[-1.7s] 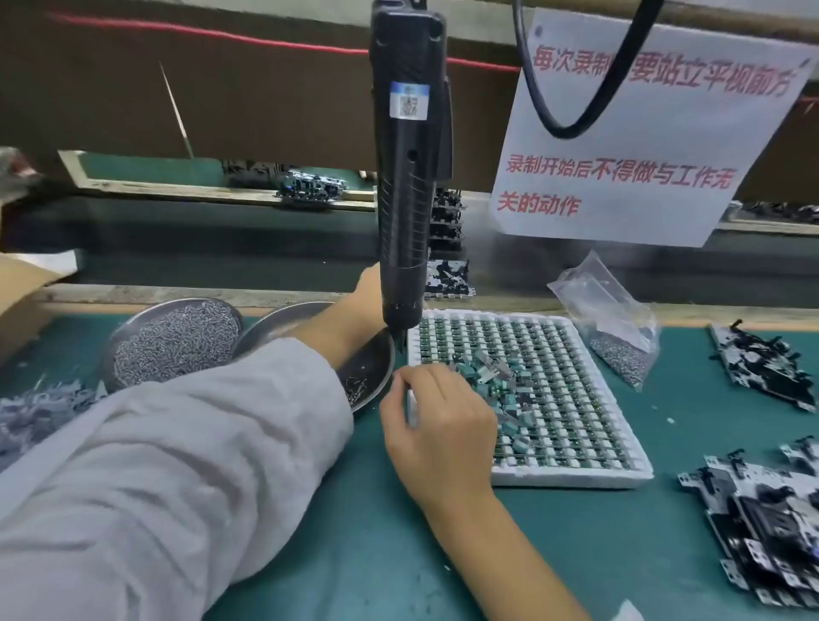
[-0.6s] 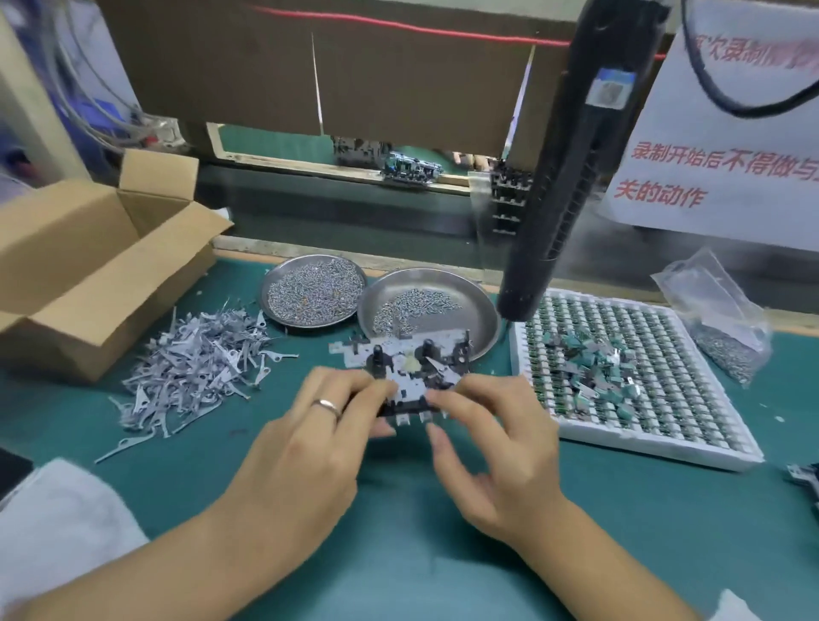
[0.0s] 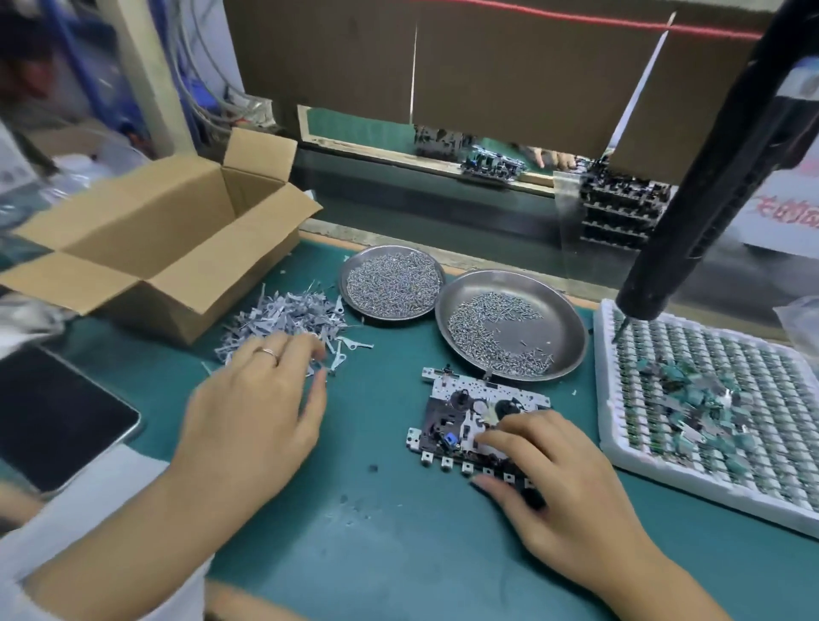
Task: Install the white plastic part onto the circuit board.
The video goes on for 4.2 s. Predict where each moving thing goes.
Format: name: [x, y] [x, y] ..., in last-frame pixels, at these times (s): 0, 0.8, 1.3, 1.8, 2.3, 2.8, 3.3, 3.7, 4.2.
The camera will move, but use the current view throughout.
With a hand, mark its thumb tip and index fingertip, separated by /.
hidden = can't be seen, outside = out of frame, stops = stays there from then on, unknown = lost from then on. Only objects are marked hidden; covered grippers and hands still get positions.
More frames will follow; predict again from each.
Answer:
black and silver mechanism board: [479, 428] [486, 429] [497, 427] [496, 427] [492, 432] [492, 429] [491, 430] [494, 431] [497, 424]
white plastic lever: hidden hidden hidden hidden [489, 419] [487, 437] [488, 446] [491, 442] [498, 440]
left hand: [316, 371]/[311, 365] [301, 407]/[362, 397] [510, 425]/[507, 451] [507, 411]/[508, 396] [494, 434]/[507, 413] [491, 444]/[518, 405] [489, 444]/[513, 404] [489, 445]/[516, 401] [508, 450]/[527, 405]
right hand: [478, 468]/[481, 438] [493, 462]/[496, 445] [533, 416]/[525, 403] [512, 407]/[511, 387] [507, 428]/[499, 412] [502, 443]/[496, 434] [503, 448]/[502, 449] [522, 427]/[513, 433] [522, 429]/[511, 433]

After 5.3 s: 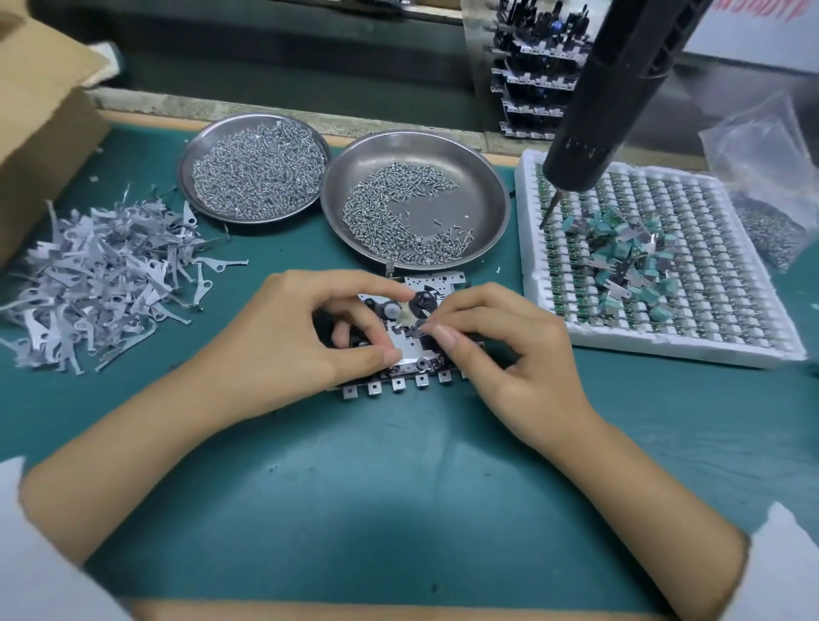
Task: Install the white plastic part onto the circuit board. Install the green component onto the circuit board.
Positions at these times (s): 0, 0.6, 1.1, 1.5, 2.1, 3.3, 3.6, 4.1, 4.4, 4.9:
small green component with metal tab: hidden hidden hidden hidden hidden hidden hidden hidden [571, 241] [416, 255]
left hand: [408, 353]/[421, 298] [278, 189]/[270, 163] [263, 169]/[260, 177] [366, 205]/[367, 215] [413, 252]/[396, 190] [417, 288]/[426, 240] [420, 276]/[427, 255] [399, 263]/[412, 239] [409, 275]/[418, 254] [410, 270]/[415, 242]
right hand: [438, 327]/[427, 329] [429, 228]/[411, 197] [430, 230]/[414, 230] [423, 215]/[422, 185] [431, 262]/[420, 238] [431, 292]/[418, 261] [489, 283]/[498, 270] [589, 267]/[572, 243] [532, 258]/[525, 241] [430, 259]/[413, 237]

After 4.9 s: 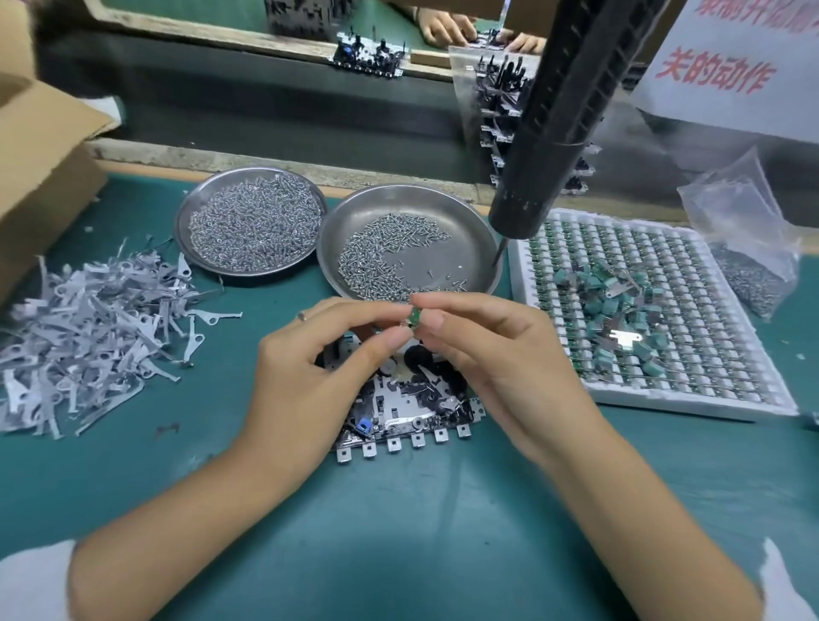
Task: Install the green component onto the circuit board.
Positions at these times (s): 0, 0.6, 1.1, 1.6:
small green component with metal tab: [413, 318] [412, 316] [414, 318] [395, 329]
left hand: [408, 331]/[413, 304] [410, 334]/[411, 308] [419, 334]/[414, 309] [418, 339]/[401, 285]
right hand: [428, 323]/[411, 300] [425, 333]/[415, 308] [422, 335]/[414, 310] [413, 341]/[403, 321]

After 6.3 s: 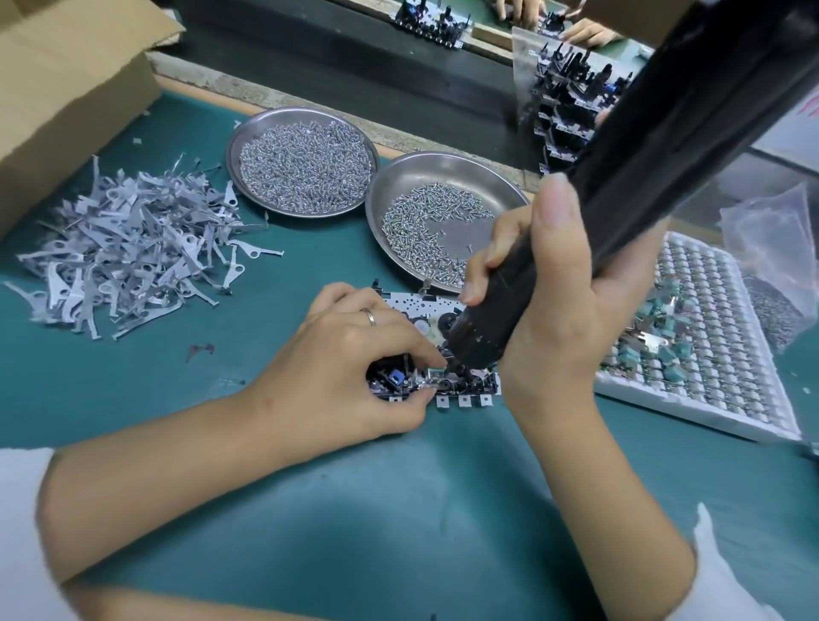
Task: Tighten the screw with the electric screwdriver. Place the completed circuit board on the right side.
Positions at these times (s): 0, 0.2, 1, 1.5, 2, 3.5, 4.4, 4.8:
black and silver mechanism board: [429, 351] [431, 351] [444, 349] [440, 350] [426, 351] outside outside outside
black and silver mechanism board: [578, 77] [578, 77] [578, 77] [578, 77] [578, 77] [578, 77] [578, 77] [582, 26]
black electric screwdriver: [627, 179] [638, 175] [659, 139] [659, 139] [659, 139] [659, 139] outside outside
left hand: [433, 393]/[441, 366] [435, 392]/[442, 367] [443, 387]/[445, 369] [444, 385]/[443, 368] [389, 272]/[418, 262] [471, 373]/[469, 367] [486, 142]/[499, 131] unknown
right hand: [538, 192]/[567, 185] [545, 187]/[574, 182] [492, 317]/[485, 302] [485, 327]/[473, 314] [374, 371]/[402, 319] [784, 534]/[768, 499] [512, 261]/[495, 243] [524, 257]/[521, 241]

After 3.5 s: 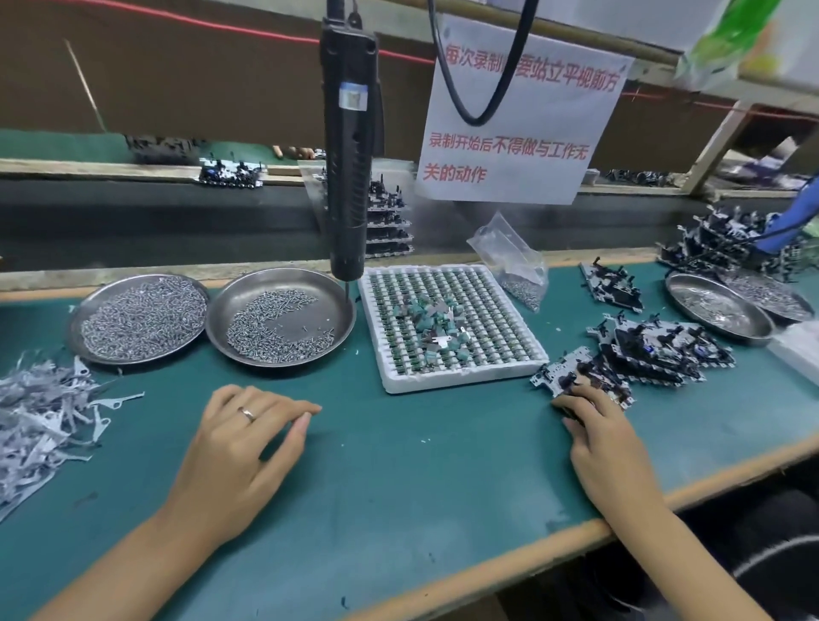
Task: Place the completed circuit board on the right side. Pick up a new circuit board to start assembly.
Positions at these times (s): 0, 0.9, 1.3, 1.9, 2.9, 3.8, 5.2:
black and silver mechanism board: [381, 200] [381, 200] [344, 178] [284, 144] [285, 412] [300, 401] [287, 407]
black electric screwdriver: [349, 147] [322, 153] [348, 147] [345, 145] [329, 262] stops
white plastic lever: hidden hidden hidden hidden hidden [289, 382] [295, 416]
left hand: [305, 414]/[313, 412] [270, 263]/[277, 253] unknown
right hand: [571, 425]/[555, 408] [321, 329]/[302, 322] [333, 322]/[325, 313] [335, 320]/[320, 316] [297, 448]/[285, 410] [302, 386]/[291, 382] [316, 412]/[303, 410]

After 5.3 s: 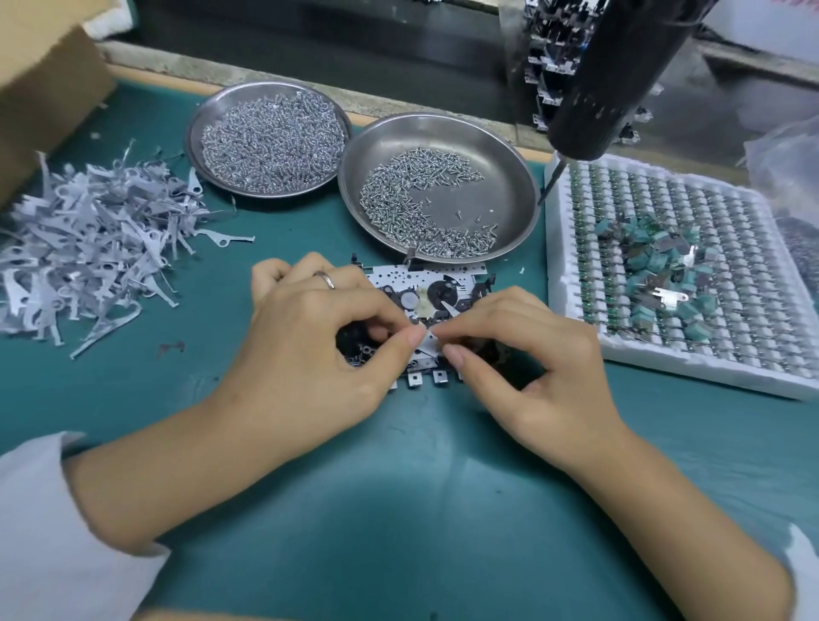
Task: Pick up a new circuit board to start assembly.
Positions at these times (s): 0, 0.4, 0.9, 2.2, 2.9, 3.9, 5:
left hand: [433, 327]/[417, 344] [434, 341]/[424, 353] [441, 347]/[441, 351] [438, 363]/[415, 361] [277, 153]/[278, 130] [265, 142]/[273, 133] [438, 237]/[421, 186]
right hand: [447, 346]/[437, 332] [443, 347]/[432, 343] [440, 347]/[433, 340] [454, 340]/[448, 343] [470, 309]/[468, 296] [472, 228]/[462, 217] [450, 225]/[449, 196]

